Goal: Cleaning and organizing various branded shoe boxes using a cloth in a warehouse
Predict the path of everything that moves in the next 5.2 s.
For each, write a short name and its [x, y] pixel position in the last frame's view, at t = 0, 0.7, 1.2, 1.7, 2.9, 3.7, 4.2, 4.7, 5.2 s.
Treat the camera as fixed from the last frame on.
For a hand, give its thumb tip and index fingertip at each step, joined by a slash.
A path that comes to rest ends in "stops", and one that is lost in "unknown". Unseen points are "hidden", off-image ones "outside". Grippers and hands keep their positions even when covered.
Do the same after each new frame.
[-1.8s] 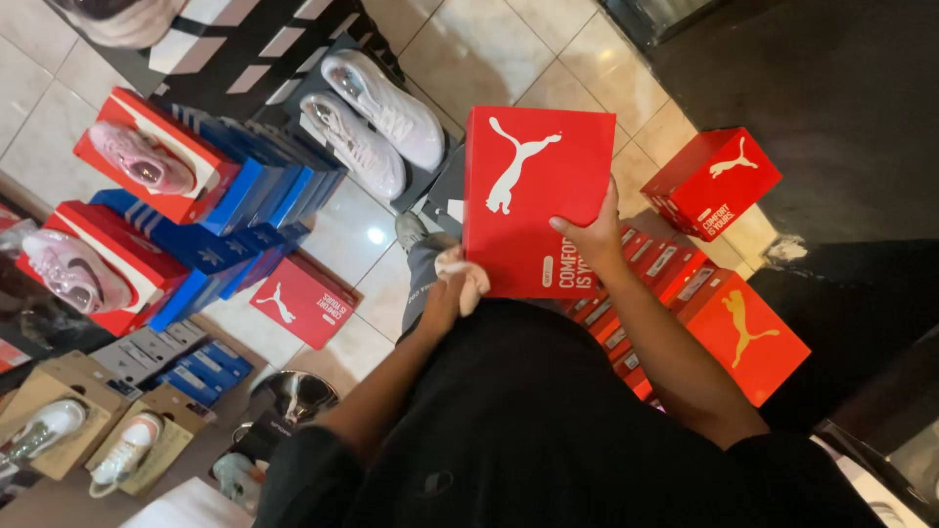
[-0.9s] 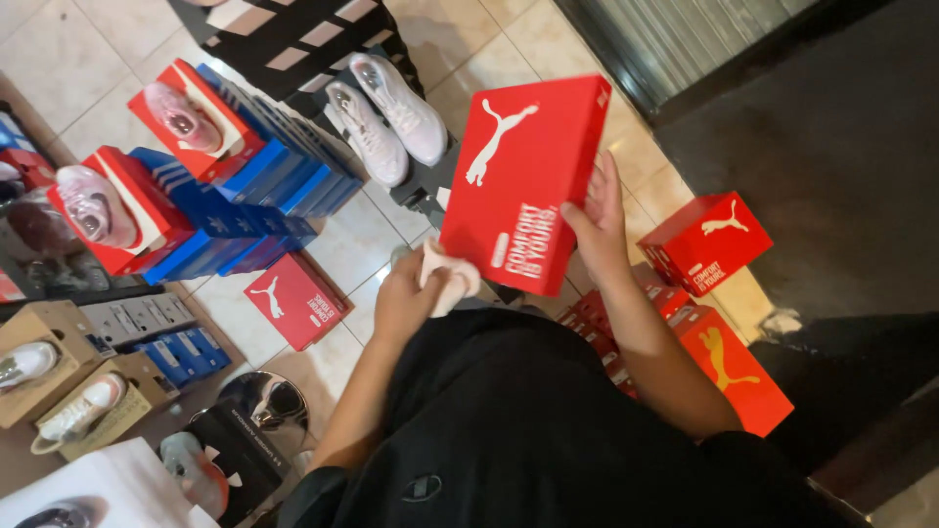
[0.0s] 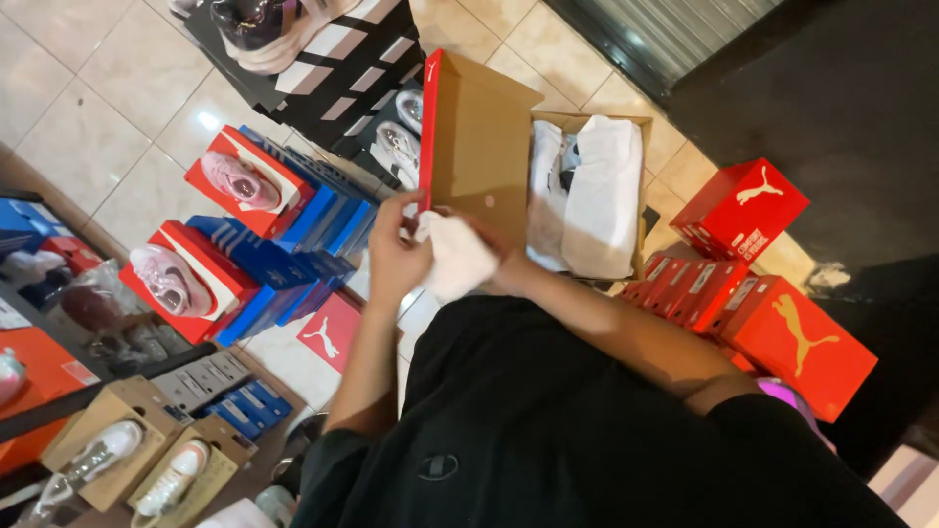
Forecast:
red Puma shoe box: [536, 183] [510, 180] [508, 185] [506, 182] [504, 184] [601, 182] [581, 188] [761, 160] [843, 179]
pale pink cloth: [456, 255] [432, 210] [483, 160] [484, 149] [479, 125] [680, 330] [637, 296] [766, 324] [827, 271]
left hand: [439, 221]/[422, 192] [398, 166]/[394, 140] [403, 177]/[401, 147] [400, 178]/[396, 146] [401, 172]/[397, 140] [549, 186]/[519, 141] [554, 177]/[531, 177] [718, 150]/[694, 127] [834, 168]/[805, 148]
right hand: [454, 265]/[447, 214] [431, 227]/[430, 200] [469, 190]/[478, 151] [484, 143]/[489, 136] [465, 146]/[480, 117] [661, 294]/[663, 287] [612, 259]/[607, 247] [781, 273]/[768, 265] [826, 240]/[821, 241]

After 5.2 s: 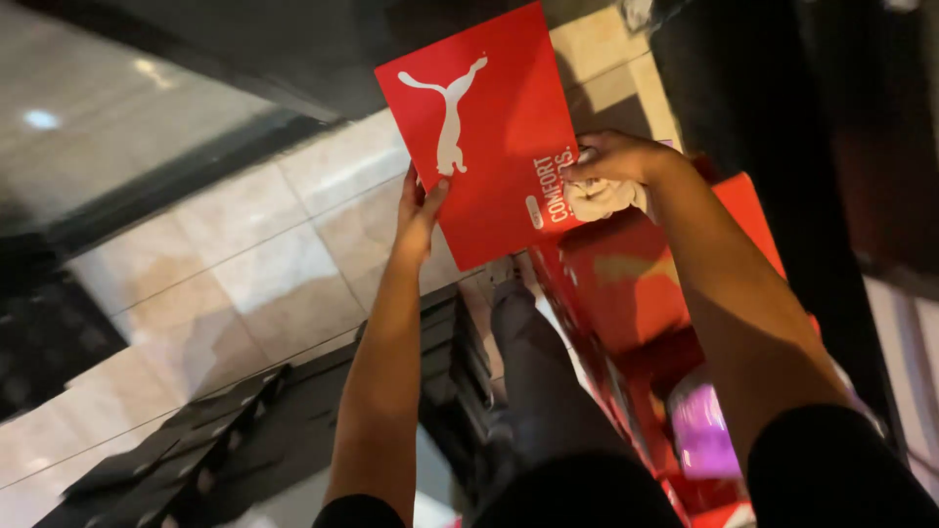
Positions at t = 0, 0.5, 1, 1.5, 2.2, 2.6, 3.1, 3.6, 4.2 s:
red Puma shoe box: [481, 136] [513, 114] [519, 117] [499, 126] stops
pale pink cloth: [602, 195] [581, 152] [585, 134] [594, 140] [405, 522] outside outside outside outside
left hand: [452, 173]/[418, 151] [476, 136]/[461, 128] [474, 121]/[460, 120] [465, 146]/[464, 139] outside/[379, 520] outside outside outside outside
right hand: [557, 189]/[562, 156] [568, 135]/[561, 127] [571, 113]/[568, 108] [577, 117]/[585, 114] outside/[424, 490] outside outside/[513, 523] outside outside

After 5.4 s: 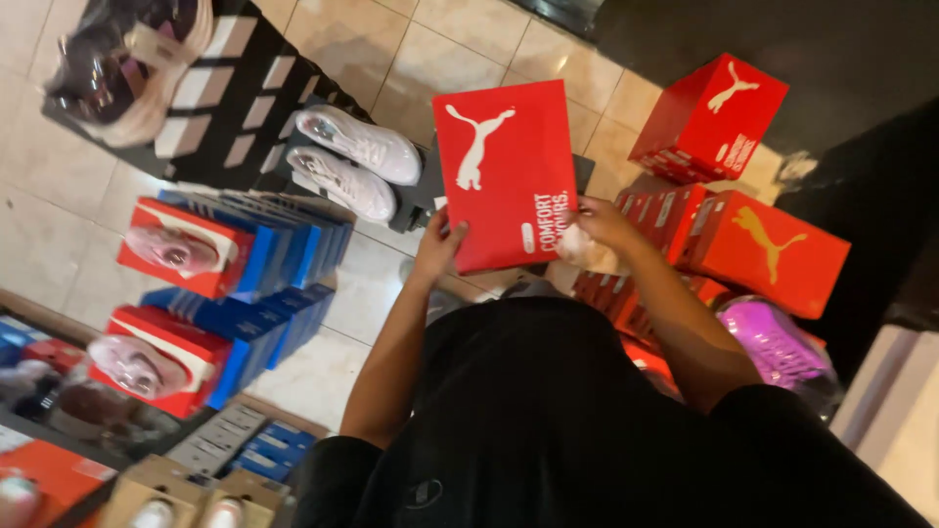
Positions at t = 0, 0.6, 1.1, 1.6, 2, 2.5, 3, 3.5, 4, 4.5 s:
red Puma shoe box: [506, 176] [511, 177] [504, 183] [507, 195] [503, 192] [504, 179] [504, 181] [502, 187] [494, 180] [500, 171]
pale pink cloth: [584, 246] [510, 195] [528, 149] [423, 117] [467, 120] [525, 125] [555, 112] [546, 94] [573, 164] [580, 213]
left hand: [472, 217]/[452, 199] [446, 131]/[425, 104] [447, 129]/[424, 103] [462, 135]/[425, 106] [463, 132]/[441, 100] [446, 121]/[435, 90] [442, 121]/[428, 92] [448, 122]/[425, 94] stops
right hand: [563, 214]/[563, 203] [447, 211]/[456, 172] [476, 159]/[476, 137] [402, 98]/[412, 106] [485, 83]/[506, 83] [513, 152]/[502, 124] [512, 141]/[507, 102] [531, 117]/[531, 89] [555, 167]/[563, 150] [573, 196]/[560, 202]

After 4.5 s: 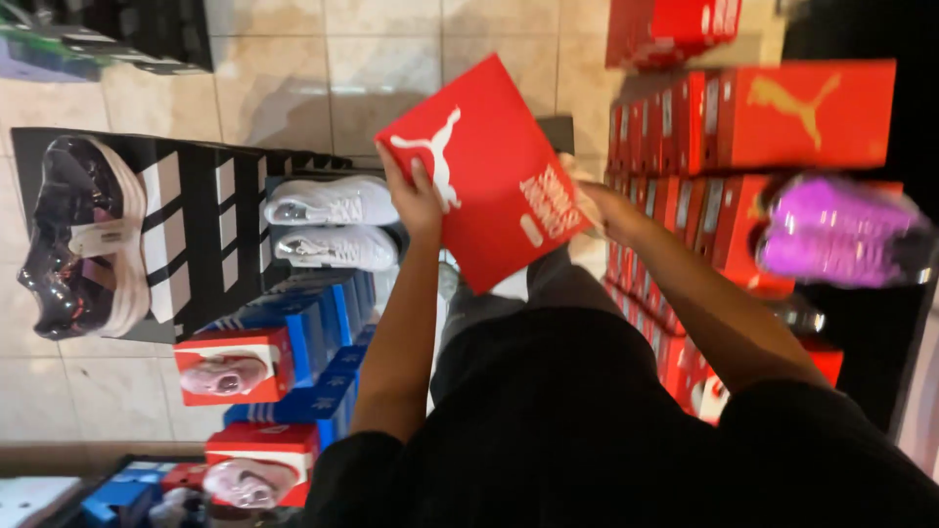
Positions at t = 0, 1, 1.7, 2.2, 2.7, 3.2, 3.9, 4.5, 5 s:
red Puma shoe box: [484, 173] [484, 180] [493, 189] [496, 190] [458, 218] [426, 233] [415, 236] [396, 234] [397, 235]
pale pink cloth: [584, 194] [537, 322] [473, 282] [480, 302] [414, 310] [401, 323] [357, 223] [311, 217] [330, 194]
left hand: [413, 162]/[378, 145] [416, 166]/[389, 146] [464, 257]/[448, 247] [479, 270]/[467, 264] [423, 302]/[393, 267] [358, 337]/[324, 312] [328, 307]/[292, 290] [322, 301]/[289, 280] [315, 298]/[282, 274]
right hand: [570, 180]/[558, 190] [531, 296]/[535, 303] [522, 221]/[543, 126] [523, 222]/[548, 130] [513, 300]/[486, 210] [400, 302]/[395, 279] [369, 247]/[335, 230] [315, 235]/[307, 224] [334, 219]/[320, 197]

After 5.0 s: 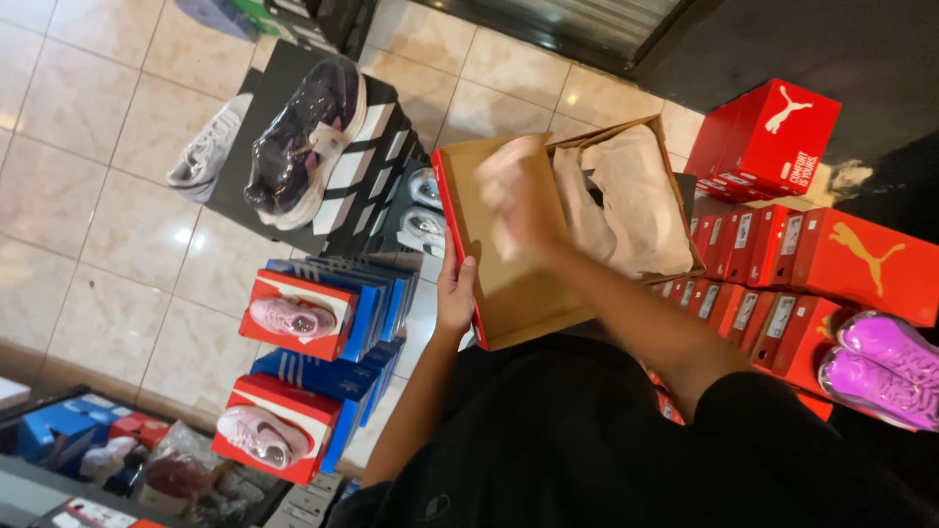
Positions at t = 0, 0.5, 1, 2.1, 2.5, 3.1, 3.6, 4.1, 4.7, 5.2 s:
red Puma shoe box: [565, 227] [560, 231] [563, 225] [632, 208] [671, 224] [907, 153] [834, 110] [795, 148] [816, 119] [816, 119]
pale pink cloth: [506, 179] [546, 176] [651, 297] [738, 302] [757, 335] [896, 307] [829, 224] [810, 217] [839, 188] [707, 211]
left hand: [466, 258]/[445, 228] [463, 260]/[442, 230] [482, 246]/[461, 210] [597, 211]/[562, 204] [637, 219]/[599, 203] [874, 178]/[825, 149] [833, 119]/[800, 111] [765, 145]/[744, 134] [795, 135]/[775, 133] [692, 228]/[684, 193]
right hand: [498, 201]/[497, 178] [531, 198]/[534, 172] [630, 292]/[615, 274] [694, 255]/[675, 250] [730, 298]/[707, 274] [898, 241]/[889, 225] [817, 185]/[814, 188] [813, 186]/[810, 184] [852, 163]/[856, 158] [704, 252]/[734, 186]

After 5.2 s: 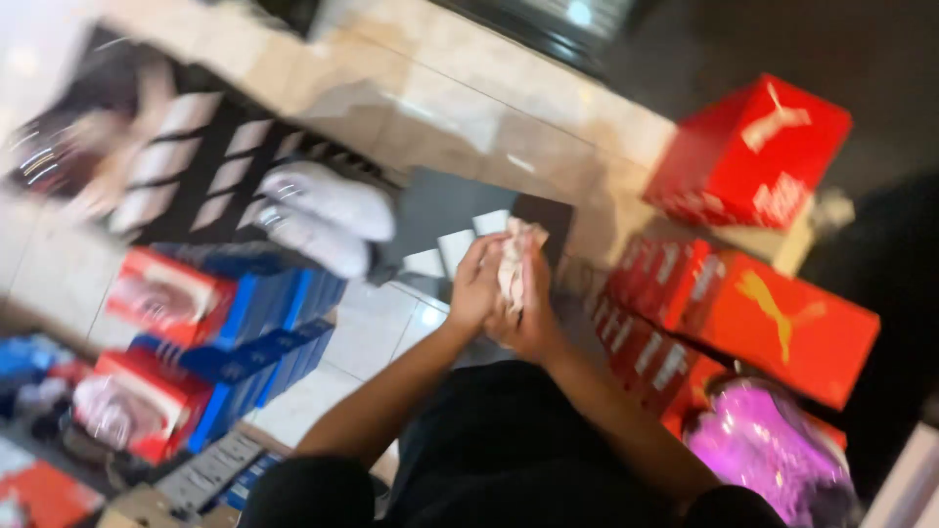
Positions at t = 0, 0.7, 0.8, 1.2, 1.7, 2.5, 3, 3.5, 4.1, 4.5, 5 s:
pale pink cloth: [515, 264] [440, 372] [420, 389] [290, 454] [293, 333] [347, 247] [366, 280] [314, 298] [175, 330] [196, 334] [38, 334]
white sneaker: [330, 201] [330, 201] [330, 201] [330, 201] [330, 201] [312, 179] [348, 158] [337, 188] [298, 202] stops
pink sneaker: [154, 298] [154, 298] [154, 298] [154, 298] [154, 298] [154, 298] [154, 298] [154, 298] [154, 298] [150, 280] [34, 350]
left hand: [513, 278]/[512, 238] [430, 377]/[417, 355] [409, 391]/[397, 372] [297, 449]/[278, 424] [285, 351]/[273, 333] [335, 228]/[316, 203] [354, 257]/[367, 245] [295, 291]/[301, 264] [180, 336]/[176, 321] [177, 270]/[149, 286] [23, 362]/[34, 337]
right hand: [484, 312]/[529, 242] [440, 384]/[415, 355] [418, 404]/[390, 375] [291, 470]/[257, 445] [278, 342]/[268, 299] [337, 208]/[334, 170] [366, 204]/[378, 141] [348, 211]/[348, 166] [182, 360]/[143, 317] [195, 350]/[189, 322] [51, 379]/[40, 329]

